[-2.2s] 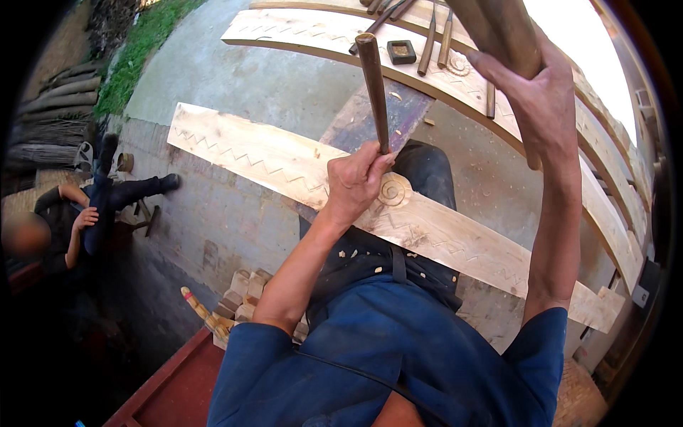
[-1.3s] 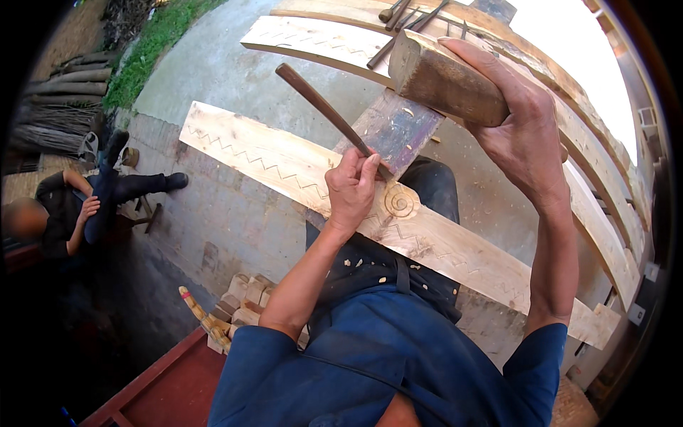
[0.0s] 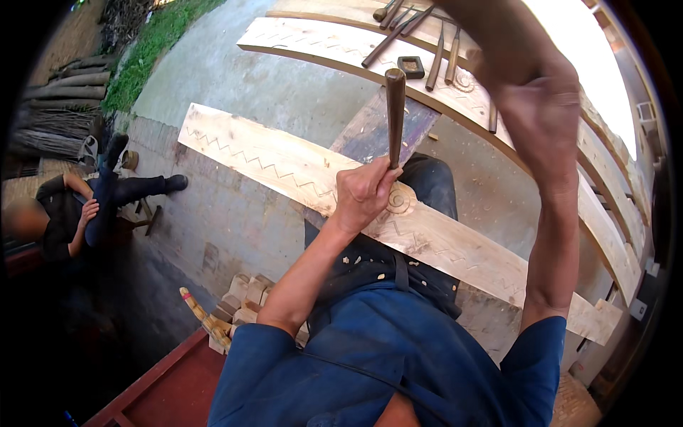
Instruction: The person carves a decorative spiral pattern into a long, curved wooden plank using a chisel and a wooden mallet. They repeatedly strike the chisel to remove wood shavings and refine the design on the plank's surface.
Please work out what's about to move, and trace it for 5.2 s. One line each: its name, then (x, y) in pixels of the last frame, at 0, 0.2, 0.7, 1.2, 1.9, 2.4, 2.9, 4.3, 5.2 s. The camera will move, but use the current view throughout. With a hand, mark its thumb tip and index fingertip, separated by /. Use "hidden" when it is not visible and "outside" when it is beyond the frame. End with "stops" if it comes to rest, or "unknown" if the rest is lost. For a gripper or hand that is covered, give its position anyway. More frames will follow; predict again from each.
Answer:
wooden-handled chisel: (395, 126) (320, 135) (347, 132) (388, 155) (310, 138) (332, 136) (352, 125) (354, 114) (364, 33)
wooden mallet: (493, 27) (469, 55) (451, 89) (570, 100) (498, 77) (475, 102) (459, 94) (479, 183) (436, 233)
left hand: (393, 169)/(390, 166) (370, 165)/(370, 164) (377, 172)/(375, 170) (393, 180)/(386, 180) (363, 163)/(360, 160) (371, 169)/(367, 162) (381, 168)/(377, 164) (385, 154)/(373, 145) (396, 54)/(386, 53)
right hand: (462, 56)/outside (465, 83)/(448, 18) (453, 108)/(440, 50) (535, 75)/(543, 11) (461, 120)/(478, 62) (445, 146)/(462, 100) (441, 133)/(456, 83) (473, 206)/(470, 188) (423, 252)/(432, 221)

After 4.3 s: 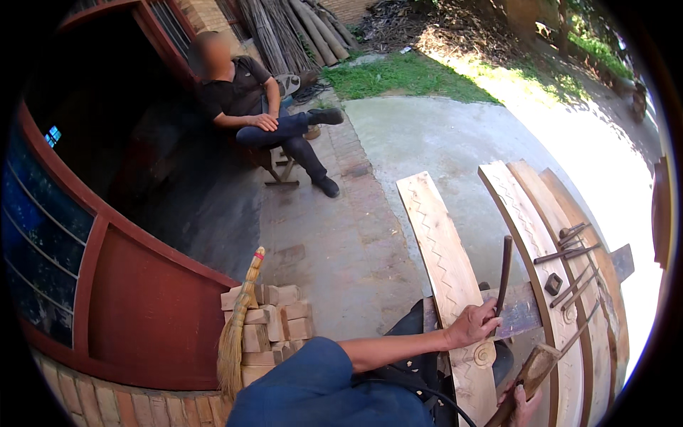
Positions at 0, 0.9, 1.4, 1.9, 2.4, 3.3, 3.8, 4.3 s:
wooden-handled chisel: (504, 283) (546, 237) (500, 255) (465, 288) (468, 292) (489, 306) (492, 312) (477, 291)
wooden mallet: (530, 376) (479, 391) (484, 393) (489, 395) (489, 393) (611, 308) (558, 303) (564, 316)
left hand: (497, 321)/(496, 310) (550, 265)/(546, 259) (518, 282)/(515, 280) (479, 321)/(477, 318) (479, 326)/(480, 321) (485, 332)/(487, 326) (483, 333)/(486, 327) (485, 324)/(485, 322)
right hand: (518, 386)/(522, 377) (464, 395)/(483, 382) (468, 398)/(480, 390) (478, 396)/(481, 393) (479, 393)/(481, 393) (579, 288)/(600, 265) (568, 308)/(575, 268) (549, 334)/(576, 296)

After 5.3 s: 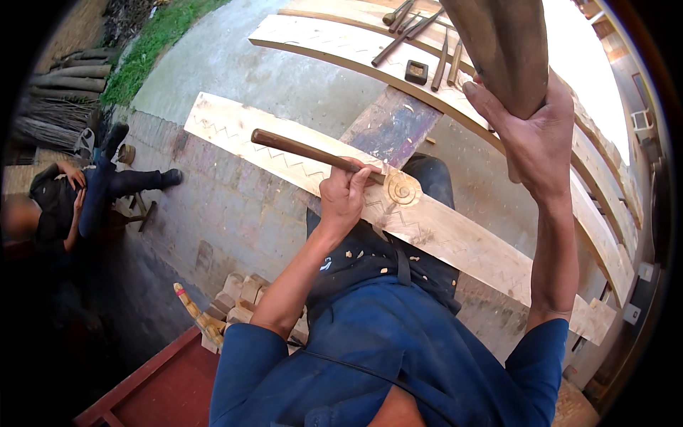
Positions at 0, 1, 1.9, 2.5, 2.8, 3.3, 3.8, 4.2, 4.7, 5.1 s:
wooden-handled chisel: (320, 156) (374, 152) (310, 180) (333, 173) (373, 162) (387, 168) (320, 205) (323, 202) (341, 185) (348, 182)
wooden mallet: (507, 53) (579, 68) (496, 78) (465, 100) (588, 81) (444, 128) (497, 116) (485, 121) (474, 105) (455, 137)
left hand: (368, 168)/(366, 166) (389, 179)/(383, 170) (358, 181)/(355, 179) (378, 182)/(374, 178) (389, 183)/(383, 176) (391, 182)/(385, 175) (369, 194)/(366, 192) (377, 194)/(376, 189) (383, 190)/(379, 186) (387, 189)/(379, 186)
right hand: (463, 91)/(478, 60) (538, 44)/(538, 12) (464, 128)/(480, 81) (447, 142)/(464, 90) (560, 73)/(551, 33) (480, 102)/(471, 68) (473, 152)/(490, 109) (466, 157)/(482, 113) (470, 133)/(494, 68) (469, 103)/(471, 75)

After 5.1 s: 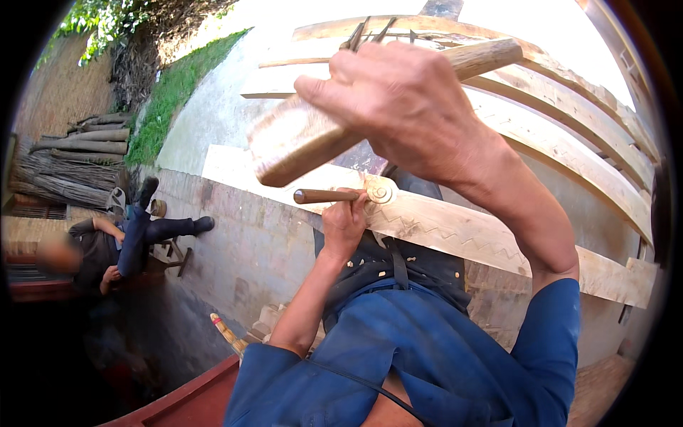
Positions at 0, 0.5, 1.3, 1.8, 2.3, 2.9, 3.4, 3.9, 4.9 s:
wooden-handled chisel: (331, 195) (336, 183) (322, 238) (321, 236) (323, 216) (347, 197) (372, 170) (371, 170) (387, 269)
wooden mallet: (336, 128) (317, 47) (420, 152) (404, 158) (360, 153) (336, 168) (366, 131) (379, 81) (476, 207)
left hand: (366, 194)/(359, 193) (362, 191)/(356, 191) (363, 213)/(352, 212) (362, 212)/(355, 208) (364, 204)/(360, 201) (367, 201)/(359, 193) (381, 183)/(372, 181) (381, 184)/(369, 177) (398, 245)/(384, 232)
right hand: (343, 99)/(323, 81) (331, 114)/(315, 87) (420, 181)/(424, 149) (408, 181)/(410, 151) (375, 165)/(369, 125) (346, 155)/(316, 133) (391, 108)/(357, 84) (398, 98)/(369, 58) (462, 214)/(463, 217)

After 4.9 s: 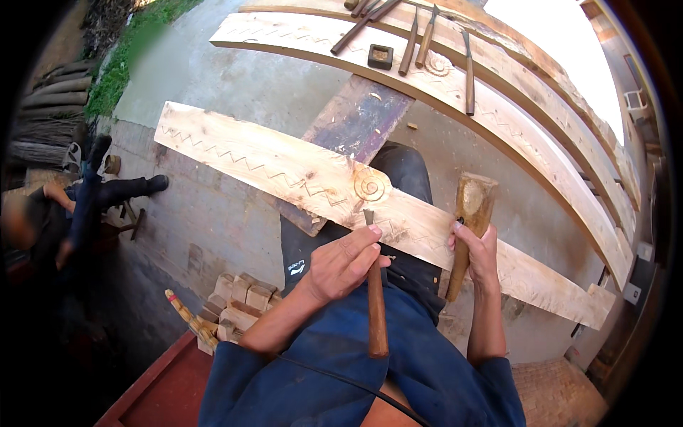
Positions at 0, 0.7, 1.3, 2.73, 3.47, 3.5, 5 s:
wooden-handled chisel: (375, 286) (369, 277) (356, 278) (417, 189) (419, 185) (418, 186) (420, 292)
wooden mallet: (471, 219) (469, 219) (467, 219) (520, 225) (551, 200) (540, 203) (458, 204)
left hand: (388, 256)/(377, 245) (384, 248)/(372, 232) (378, 250)/(366, 238) (409, 203)/(392, 196) (406, 202)/(394, 191) (407, 202)/(394, 191) (451, 292)/(419, 275)
right hand: (455, 224)/(454, 225) (453, 226)/(455, 227) (450, 228)/(453, 229) (512, 189)/(513, 140) (539, 177)/(556, 143) (531, 177)/(547, 140) (438, 219)/(441, 223)

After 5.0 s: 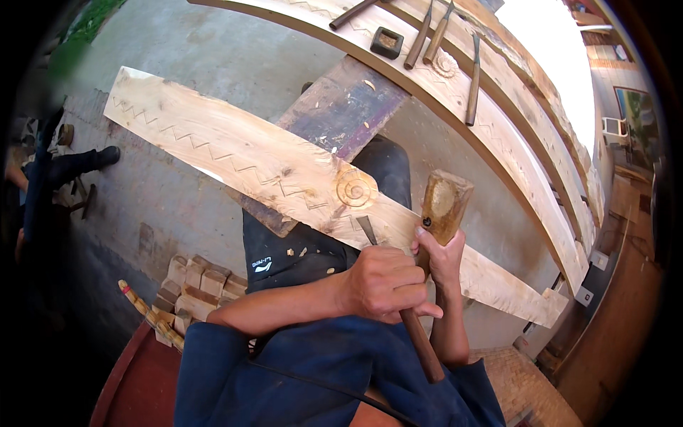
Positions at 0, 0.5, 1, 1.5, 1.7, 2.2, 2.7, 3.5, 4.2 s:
wooden-handled chisel: (407, 312) (409, 293) (410, 293) (429, 270) (431, 265) (439, 248) (414, 297) (435, 274) (448, 230)
wooden mallet: (441, 213) (443, 212) (443, 212) (571, 336) (534, 285) (585, 361) (541, 285) (529, 265) (554, 253)
left hand: (437, 313)/(406, 295) (444, 297)/(402, 279) (443, 292)/(402, 277) (451, 249)/(412, 257) (448, 237)/(414, 251) (451, 225)/(420, 238) (441, 298)/(407, 286) (457, 267)/(422, 259) (460, 202)/(429, 220)
right hand: (419, 226)/(421, 230) (420, 226)/(423, 230) (421, 225)/(423, 227) (566, 323)/(595, 304) (537, 290)/(577, 278) (562, 311)/(600, 304) (502, 271)/(535, 253) (489, 265)/(516, 245) (556, 253)/(593, 238)

